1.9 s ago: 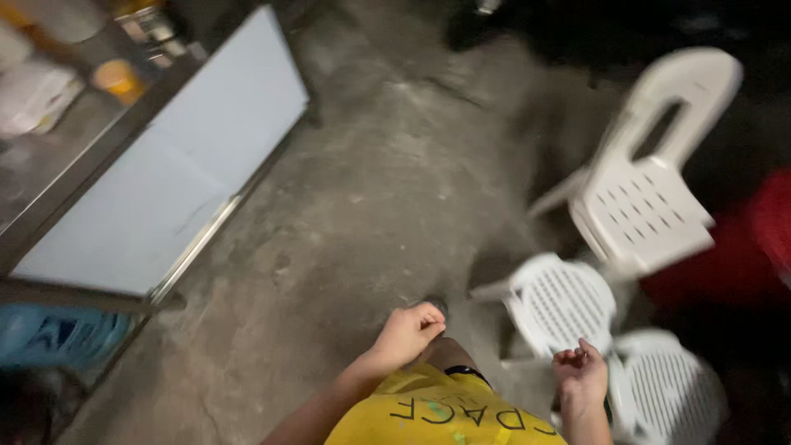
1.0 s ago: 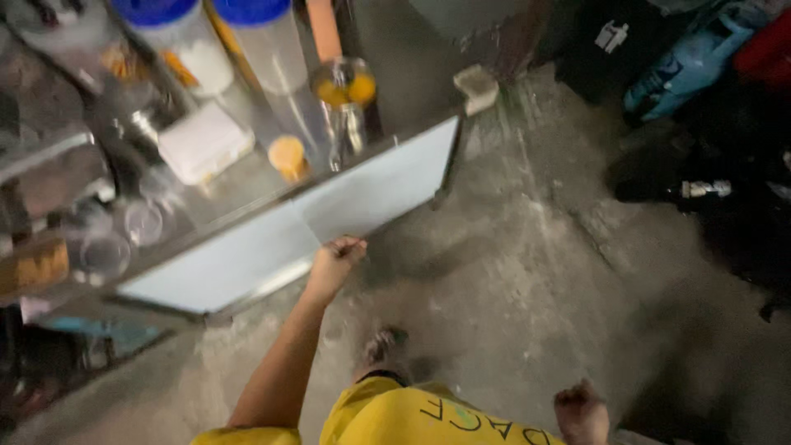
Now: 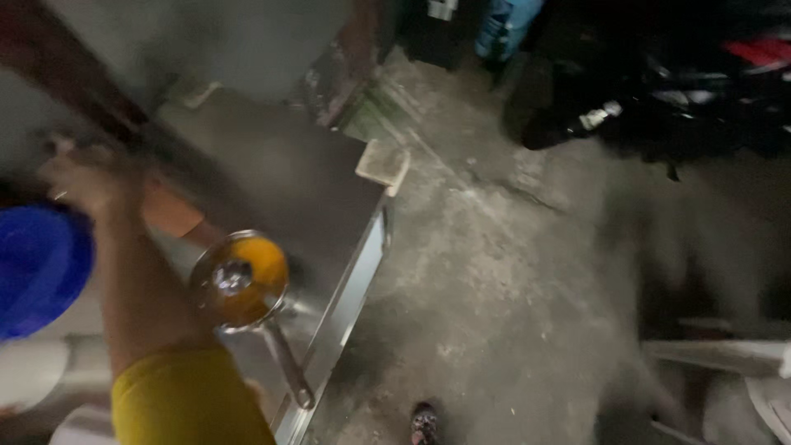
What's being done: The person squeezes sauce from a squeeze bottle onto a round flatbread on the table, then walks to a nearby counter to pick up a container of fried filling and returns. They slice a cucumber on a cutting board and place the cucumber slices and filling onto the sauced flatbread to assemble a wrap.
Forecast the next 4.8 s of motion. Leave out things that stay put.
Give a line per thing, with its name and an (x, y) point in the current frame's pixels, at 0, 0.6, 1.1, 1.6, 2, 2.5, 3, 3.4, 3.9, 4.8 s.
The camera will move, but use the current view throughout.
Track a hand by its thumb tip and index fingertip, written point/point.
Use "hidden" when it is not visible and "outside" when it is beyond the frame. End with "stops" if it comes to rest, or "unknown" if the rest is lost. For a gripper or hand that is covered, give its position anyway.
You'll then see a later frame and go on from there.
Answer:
orange sauce squeeze bottle: (154, 200) (374, 257) outside hidden hidden hidden hidden hidden hidden hidden
left hand: (156, 144)/(69, 122) (354, 243)/(312, 208) outside unknown

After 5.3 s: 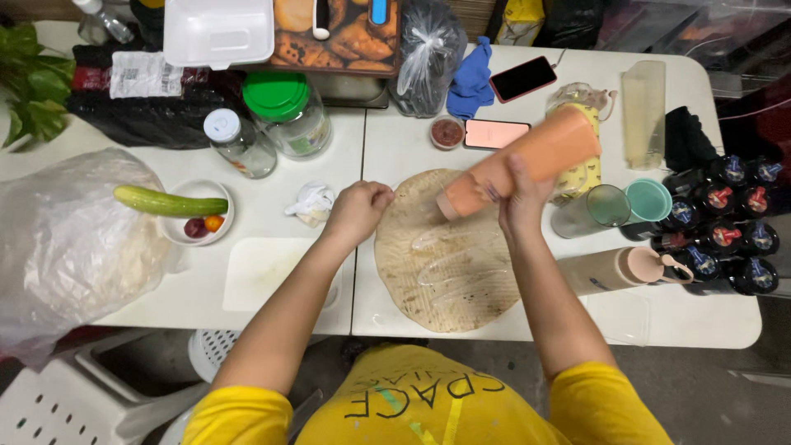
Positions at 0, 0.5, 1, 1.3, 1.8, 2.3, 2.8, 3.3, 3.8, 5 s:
orange sauce squeeze bottle: (519, 163) (449, 155) (499, 150) (524, 192) (564, 171) (578, 175) (489, 183) (346, 360) outside hidden
left hand: (390, 194)/(387, 194) (371, 208)/(362, 212) (398, 200)/(390, 201) (420, 223)/(413, 222) (448, 201)/(445, 202) (432, 194)/(428, 191) (415, 230)/(416, 225) outside/(293, 408) outside unknown
right hand: (514, 158)/(530, 146) (424, 185)/(455, 140) (467, 178)/(496, 140) (493, 215)/(523, 174) (523, 192)/(565, 156) (558, 185)/(587, 163) (522, 148)/(497, 145) (358, 284)/(329, 299) outside outside

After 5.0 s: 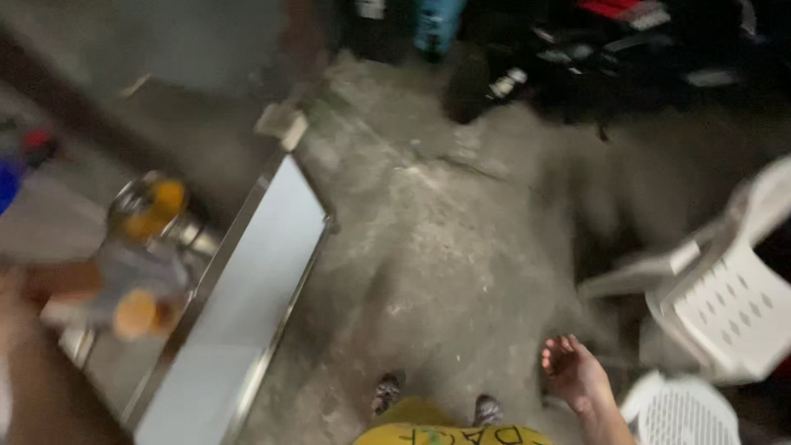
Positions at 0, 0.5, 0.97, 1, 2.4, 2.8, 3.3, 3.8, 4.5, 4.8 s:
right hand: (571, 332)/(561, 339) (571, 409)/(563, 421) outside outside outside outside outside outside outside outside

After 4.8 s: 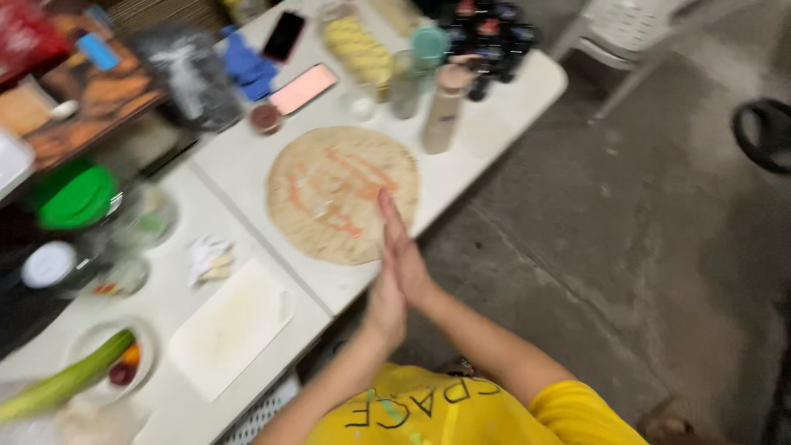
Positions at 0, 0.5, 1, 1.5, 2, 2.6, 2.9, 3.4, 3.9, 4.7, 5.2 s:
left hand: (391, 256)/(392, 226) (643, 363)/(644, 353) (645, 420)/(638, 407) outside outside outside outside outside outside outside outside
right hand: (391, 236)/(385, 206) (618, 350)/(622, 355) (674, 409)/(666, 408) outside outside outside outside outside outside outside outside

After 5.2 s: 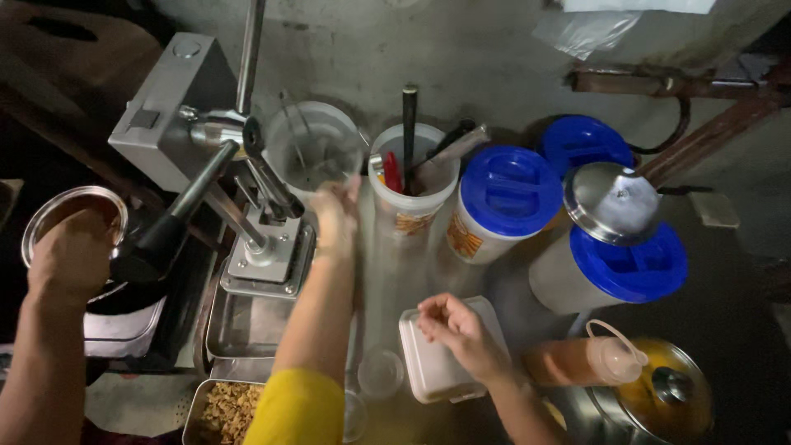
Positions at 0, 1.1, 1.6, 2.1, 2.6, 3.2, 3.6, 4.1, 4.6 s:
clear plastic tub with knives and scissors: (413, 179) (413, 179) (413, 179) (410, 158) (409, 201) (411, 208) (406, 181) (399, 188) (399, 188)
clear plastic tub with metal utensils: (315, 153) (333, 155) (329, 154) (328, 136) (329, 143) stops
left hand: (328, 172)/(333, 172) (332, 184)/(346, 178) (337, 188)/(344, 172) (344, 148)/(335, 155) (396, 238)/(400, 236) (395, 225)/(401, 230) (392, 181)/(378, 185) (412, 259)/(407, 243) (389, 334)/(393, 310)
right hand: (425, 320)/(423, 311) (332, 178)/(326, 172) (337, 163)/(322, 146) (404, 198)/(411, 186) (414, 260)/(404, 246) (427, 277)/(431, 268) (431, 260)/(433, 248) (408, 355)/(407, 345) (401, 359)/(398, 351)

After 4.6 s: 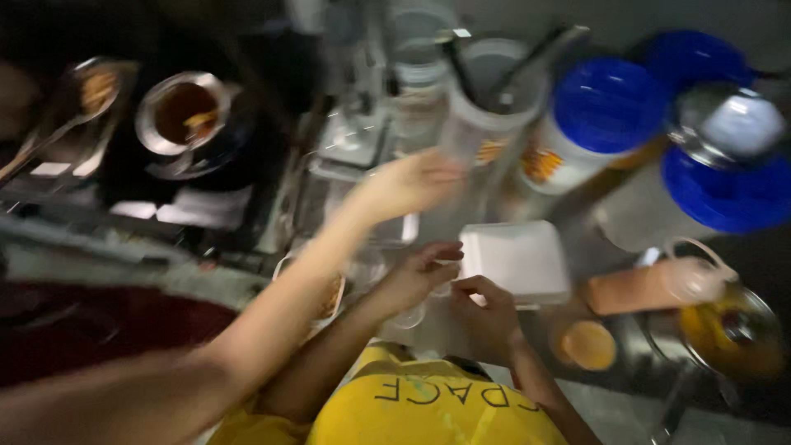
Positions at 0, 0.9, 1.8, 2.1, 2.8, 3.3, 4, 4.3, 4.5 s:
left hand: (455, 270)/(459, 249) (438, 389)/(431, 367) (443, 403)/(432, 380) (438, 427)/(424, 402) outside outside outside outside outside
right hand: (459, 297)/(456, 290) (483, 293)/(479, 274) (505, 204)/(521, 183) (465, 288)/(470, 273) outside outside (23, 427)/(61, 382) outside outside

